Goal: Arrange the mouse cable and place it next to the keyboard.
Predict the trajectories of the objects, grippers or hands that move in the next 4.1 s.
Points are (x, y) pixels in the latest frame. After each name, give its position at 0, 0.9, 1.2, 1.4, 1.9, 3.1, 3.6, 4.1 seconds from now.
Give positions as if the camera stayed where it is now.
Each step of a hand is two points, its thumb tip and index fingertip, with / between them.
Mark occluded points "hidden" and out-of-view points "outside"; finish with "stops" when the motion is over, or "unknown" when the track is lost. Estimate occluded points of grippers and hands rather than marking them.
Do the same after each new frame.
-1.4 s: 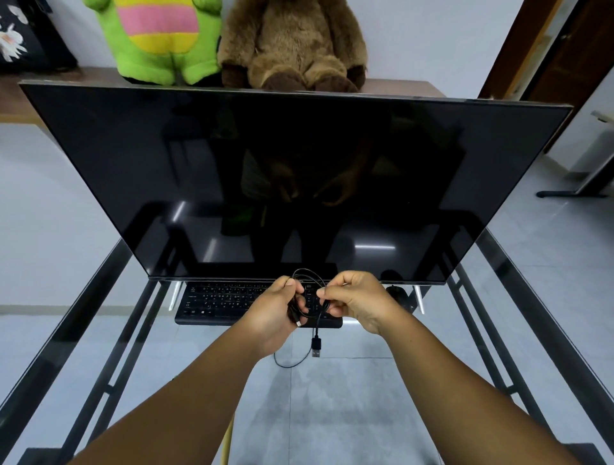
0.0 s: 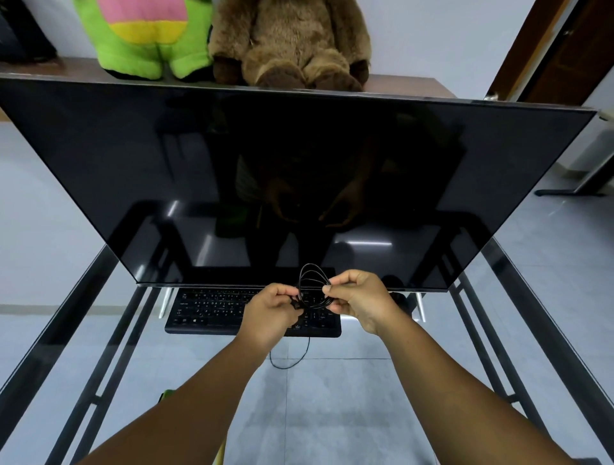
black coiled USB cable: (313, 290) (327, 295) (342, 303) (351, 308) (361, 313) stops
green folded cloth: (167, 394) (167, 394) (167, 394) (167, 394) (167, 394) (167, 394) (167, 394) (177, 446)
small wooden-handled brush: (221, 454) (221, 454) (221, 454) (221, 454) (221, 454) (221, 454) (221, 454) (207, 451)
left hand: (295, 309)/(299, 296) (324, 292)/(311, 287) (335, 305)/(326, 300) (343, 308)/(334, 300) (352, 306)/(348, 297) (349, 309)/(349, 299) (259, 340)/(258, 324) (177, 405)/(144, 397)
right hand: (322, 291)/(328, 287) (337, 299)/(341, 296) (352, 307)/(355, 304) (366, 306)/(367, 307) (386, 350)/(392, 323) (382, 355)/(386, 328) (326, 362)/(330, 334) (221, 423)/(245, 432)

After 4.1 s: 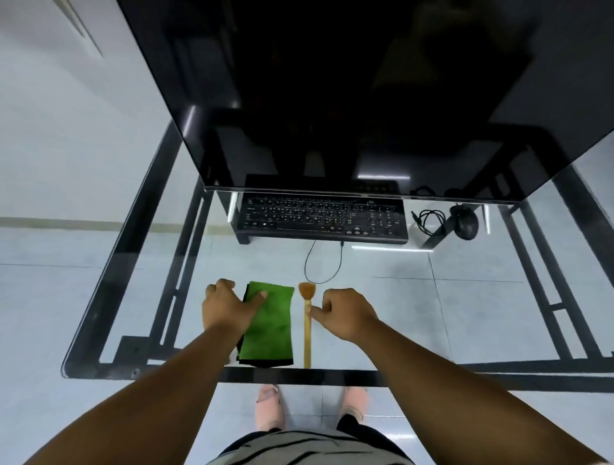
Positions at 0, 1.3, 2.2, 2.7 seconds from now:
green folded cloth: (268, 324) (199, 138) outside outside
small wooden-handled brush: (307, 324) (273, 119) outside outside
left hand: (265, 292)/(231, 286) (192, 116)/(177, 98) outside outside
right hand: (308, 307)/(329, 316) (268, 125)/(281, 117) outside outside

